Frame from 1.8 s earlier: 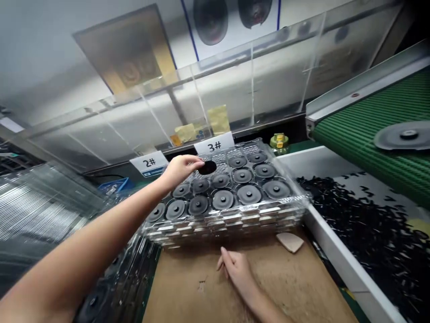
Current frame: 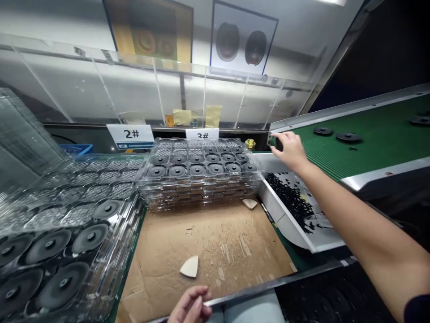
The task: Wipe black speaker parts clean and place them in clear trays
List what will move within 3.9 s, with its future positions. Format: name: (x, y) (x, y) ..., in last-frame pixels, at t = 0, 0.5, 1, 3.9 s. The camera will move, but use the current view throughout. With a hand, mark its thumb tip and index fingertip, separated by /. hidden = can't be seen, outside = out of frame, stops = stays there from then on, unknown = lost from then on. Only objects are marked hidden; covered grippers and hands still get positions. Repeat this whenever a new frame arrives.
black oval speaker part: (275, 142) outside outside (192, 284)
white triangular sponge: (190, 266) (190, 266) (190, 266) (188, 248)
right hand: (270, 146)/(271, 136) outside outside (194, 247)/(183, 249)

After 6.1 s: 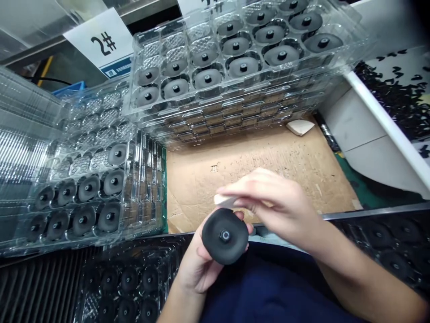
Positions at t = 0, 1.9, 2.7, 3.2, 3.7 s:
black oval speaker part: (225, 236) (201, 241) (198, 231) (203, 235) (208, 240)
white triangular sponge: (225, 200) (181, 229) (192, 242) (193, 227) (198, 210)
left hand: (213, 249)/(225, 207) (193, 264)/(201, 206) (196, 240)/(199, 208) unknown
right hand: (236, 204)/(217, 199) (211, 233)/(188, 230) (191, 242)/(177, 238) (206, 237)/(192, 231) (211, 213)/(192, 215)

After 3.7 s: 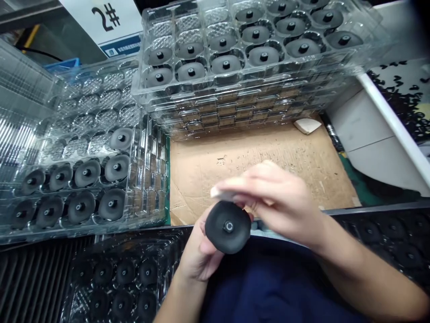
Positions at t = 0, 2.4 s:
black oval speaker part: (228, 227) (240, 234)
white triangular sponge: (222, 194) (224, 207)
left hand: (215, 239)/(225, 195) (229, 241)/(235, 205)
right hand: (238, 197)/(216, 199) (245, 208)/(220, 206)

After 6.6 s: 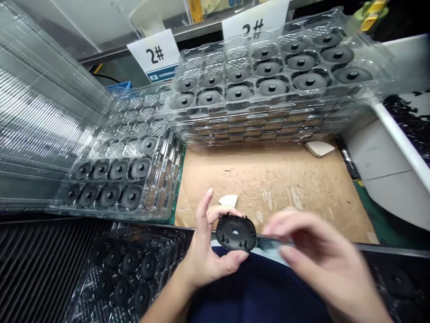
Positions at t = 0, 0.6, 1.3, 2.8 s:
black oval speaker part: (236, 233) (268, 260) (257, 255) (236, 241)
left hand: (245, 256)/(209, 191) (285, 302)/(255, 199) (274, 297)/(241, 200) (245, 253)/(223, 258)

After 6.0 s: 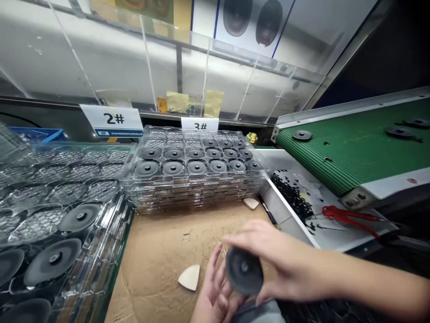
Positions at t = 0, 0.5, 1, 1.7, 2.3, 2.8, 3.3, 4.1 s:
black oval speaker part: (244, 269) hidden hidden (170, 281) (174, 292) (192, 310) outside (192, 317)
black oval speaker part: (302, 135) (282, 160) (269, 177) (228, 221) stops
white triangular sponge: (189, 277) (189, 277) (189, 277) (193, 277) (188, 265) outside (199, 285) (188, 305)
right hand: (258, 283)/(229, 230) (281, 124)/(280, 117) (265, 182)/(262, 164) (206, 266)/(202, 255) (191, 273)/(180, 264) (210, 322)/(191, 321) (213, 286)/(194, 299) (222, 299)/(199, 312)

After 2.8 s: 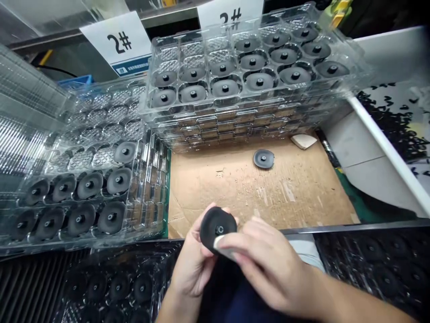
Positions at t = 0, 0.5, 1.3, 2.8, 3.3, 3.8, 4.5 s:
black oval speaker part: (218, 231) (234, 247) (220, 233) (212, 241) (232, 246) (223, 274) (200, 229)
white triangular sponge: (225, 246) (231, 211) (214, 232) (212, 270) (241, 240) (191, 259) (198, 250)
left hand: (223, 240)/(219, 204) (236, 238)/(235, 206) (222, 237)/(221, 206) (221, 255)/(214, 212) (235, 260)/(231, 219) (223, 266)/(227, 223) (221, 250)/(191, 214)
right hand: (235, 245)/(216, 240) (239, 221)/(218, 225) (250, 234)/(222, 239) (219, 268)/(194, 267) (254, 238)/(233, 229) (220, 265)/(196, 263) (225, 238)/(206, 227)

